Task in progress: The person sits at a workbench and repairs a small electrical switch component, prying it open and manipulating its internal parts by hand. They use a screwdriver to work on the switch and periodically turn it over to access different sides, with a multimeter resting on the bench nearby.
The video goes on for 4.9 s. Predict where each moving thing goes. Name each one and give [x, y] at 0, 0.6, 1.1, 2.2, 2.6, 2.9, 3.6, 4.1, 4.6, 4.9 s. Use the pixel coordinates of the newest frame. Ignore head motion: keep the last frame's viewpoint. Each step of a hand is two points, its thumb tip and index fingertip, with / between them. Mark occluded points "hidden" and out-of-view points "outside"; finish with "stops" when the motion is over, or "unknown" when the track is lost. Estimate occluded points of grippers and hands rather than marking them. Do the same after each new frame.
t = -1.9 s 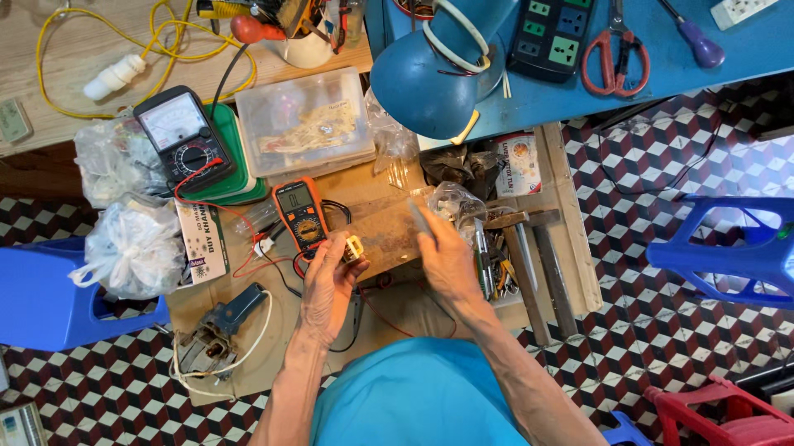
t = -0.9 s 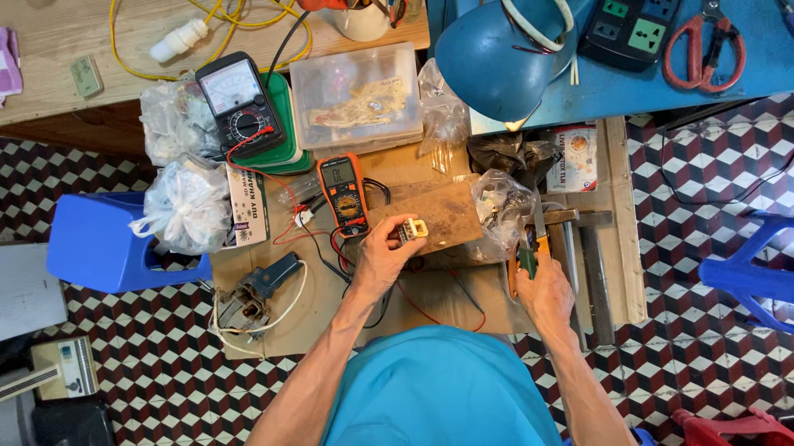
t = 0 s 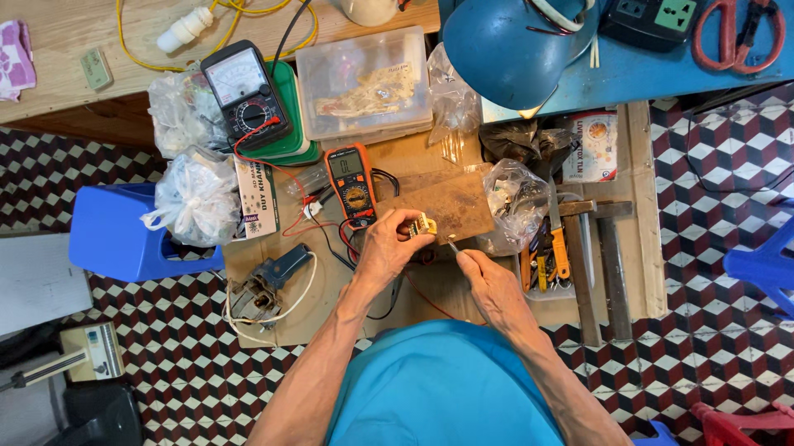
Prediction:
green-handled utility knife: [459, 254] [457, 253] [457, 250] [452, 254] [450, 254] stops
right hand: [463, 258]/[462, 256] [460, 263]/[459, 260] [458, 254]/[458, 252] [458, 261]/[452, 267] [455, 261]/[451, 268] [459, 262]/[455, 271] [458, 262]/[457, 274] [458, 259]/[457, 266] [456, 254]/[455, 273] [453, 259]/[462, 267]

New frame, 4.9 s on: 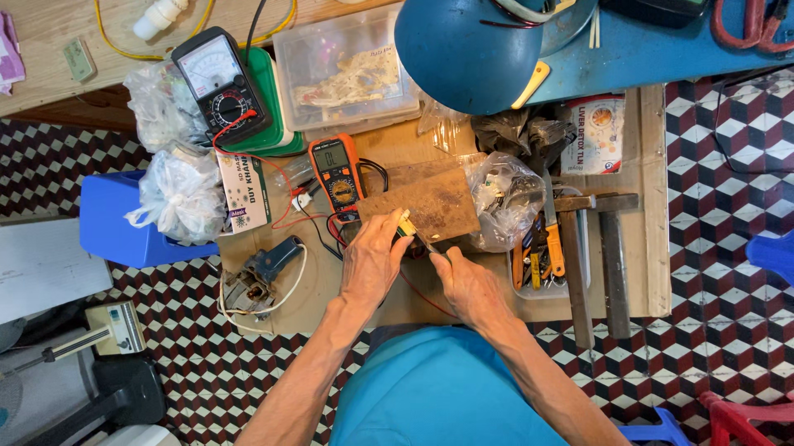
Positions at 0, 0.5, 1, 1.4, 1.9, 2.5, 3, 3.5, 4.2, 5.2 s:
small yellow plastic switch component: [404, 225] [401, 225] [403, 224] [398, 220] [397, 220] [395, 221] [395, 221] [395, 221] [395, 220] [420, 205]
green-handled utility knife: [432, 249] [441, 270] [436, 254] [423, 249] [421, 249] [438, 270] [422, 250] [424, 250] [422, 247] [473, 232]
left hand: [409, 242]/[399, 210] [407, 242]/[399, 211] [403, 239]/[401, 216] [394, 230]/[389, 207] [396, 235]/[390, 208] [397, 236]/[387, 211] [396, 237]/[388, 210] [396, 237]/[388, 210] [395, 235]/[386, 210] [418, 225]/[412, 194]
right hand: [436, 260]/[448, 266] [443, 251]/[442, 279] [444, 263]/[449, 271] [428, 262]/[431, 262] [425, 255]/[437, 268] [446, 243]/[427, 275] [428, 253]/[434, 278] [431, 257]/[440, 268] [429, 248]/[430, 268] [466, 210]/[447, 211]

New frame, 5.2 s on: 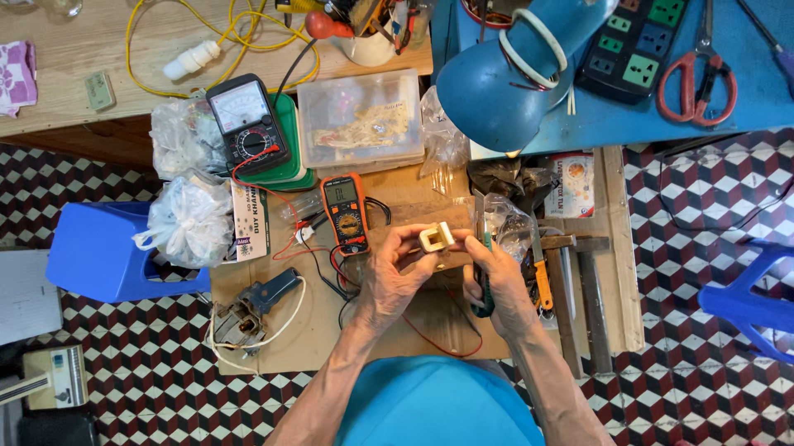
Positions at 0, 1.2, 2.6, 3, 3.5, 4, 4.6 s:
small yellow plastic switch component: [435, 238] [474, 205] [445, 235] [442, 235] [424, 257] stops
green-handled utility knife: [481, 263] [508, 226] [464, 271] [456, 266] [469, 322] [439, 297] [439, 300]
left hand: [435, 255]/[428, 228] [473, 219]/[467, 192] [444, 250]/[433, 229] [440, 253]/[430, 230] [424, 267]/[415, 249] [418, 271]/[411, 255] [420, 273]/[412, 255]
right hand: [476, 243]/[457, 245] [500, 202]/[479, 207] [462, 263]/[459, 236] [456, 268]/[459, 235] [445, 286]/[440, 277] [430, 298]/[437, 296] [432, 300]/[438, 302]

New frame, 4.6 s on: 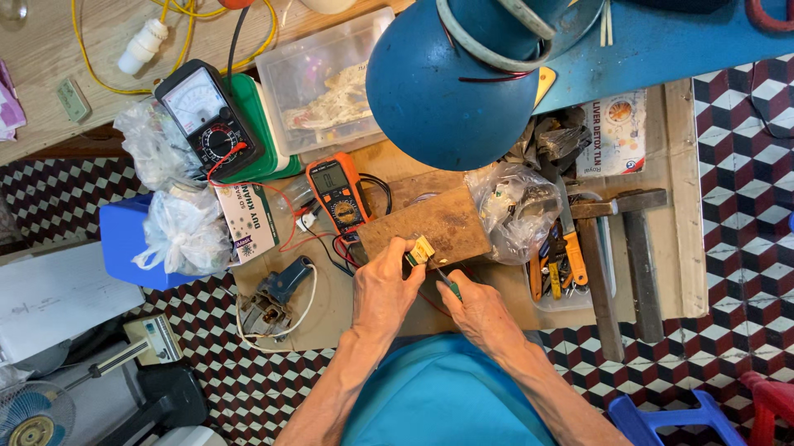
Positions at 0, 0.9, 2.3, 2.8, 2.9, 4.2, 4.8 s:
green-handled utility knife: [450, 286] [451, 286] [471, 282] [451, 280] [451, 279] [474, 258] [446, 265]
right hand: [441, 289]/[449, 288] [443, 288]/[451, 286] [456, 284]/[463, 274] [440, 287]/[446, 287] [438, 282]/[444, 284] [468, 277]/[477, 268] [449, 270]/[445, 275]

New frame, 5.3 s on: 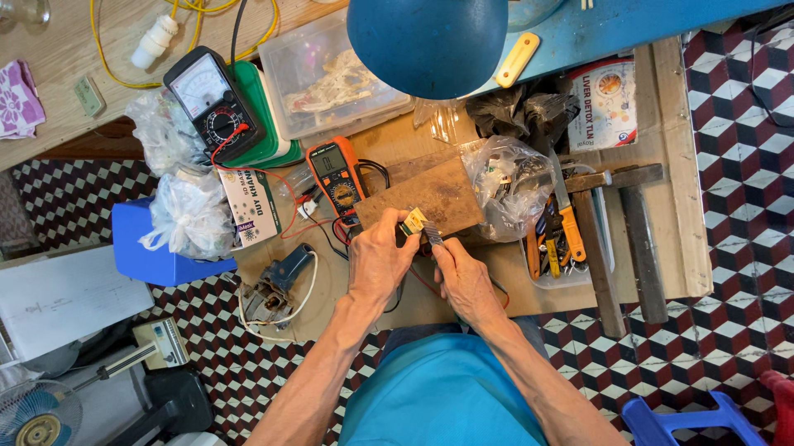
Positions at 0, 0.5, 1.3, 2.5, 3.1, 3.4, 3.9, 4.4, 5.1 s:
green-handled utility knife: [438, 245] [441, 269] [434, 235] [429, 234] [427, 235] [429, 228] [424, 228] stops
right hand: [437, 250]/[436, 261] [436, 245]/[434, 260] [435, 230]/[438, 243] [437, 246]/[441, 241] [440, 255]/[445, 248] [436, 246]/[446, 245] [434, 246]/[446, 244] [436, 249]/[445, 244] [424, 240]/[426, 243]

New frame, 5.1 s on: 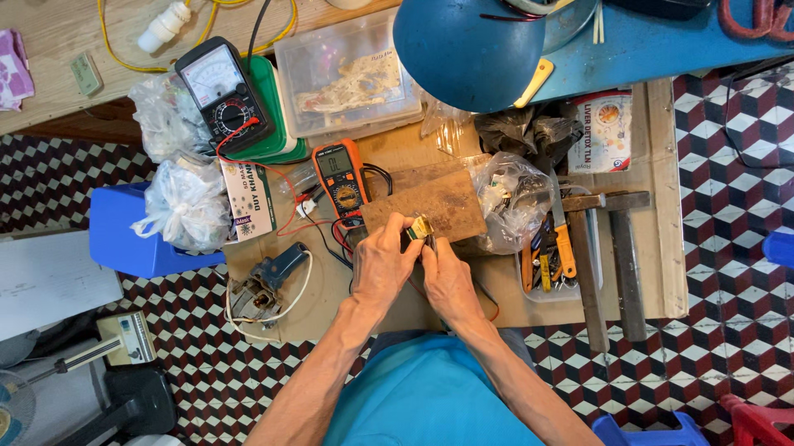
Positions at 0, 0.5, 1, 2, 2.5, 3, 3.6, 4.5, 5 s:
small yellow plastic switch component: [418, 229] [418, 229] [417, 223] [428, 220] [429, 215] [430, 221] [436, 222] [439, 213] [467, 164]
green-handled utility knife: [431, 244] [436, 243] [467, 227] [448, 270] stops
left hand: [420, 239]/[407, 223] [420, 241]/[407, 224] [420, 234]/[403, 216] [422, 248]/[411, 203] [423, 247]/[420, 195] [421, 254]/[416, 202] [422, 253]/[420, 200] [435, 246]/[397, 177] [458, 189]/[429, 132]
right hand: [426, 249]/[426, 253] [433, 249]/[441, 251] [453, 226]/[464, 225] [459, 230]/[448, 195] [463, 231]/[456, 205] [463, 232]/[459, 212] [473, 232]/[461, 213] [468, 223]/[463, 192] [472, 184]/[480, 148]

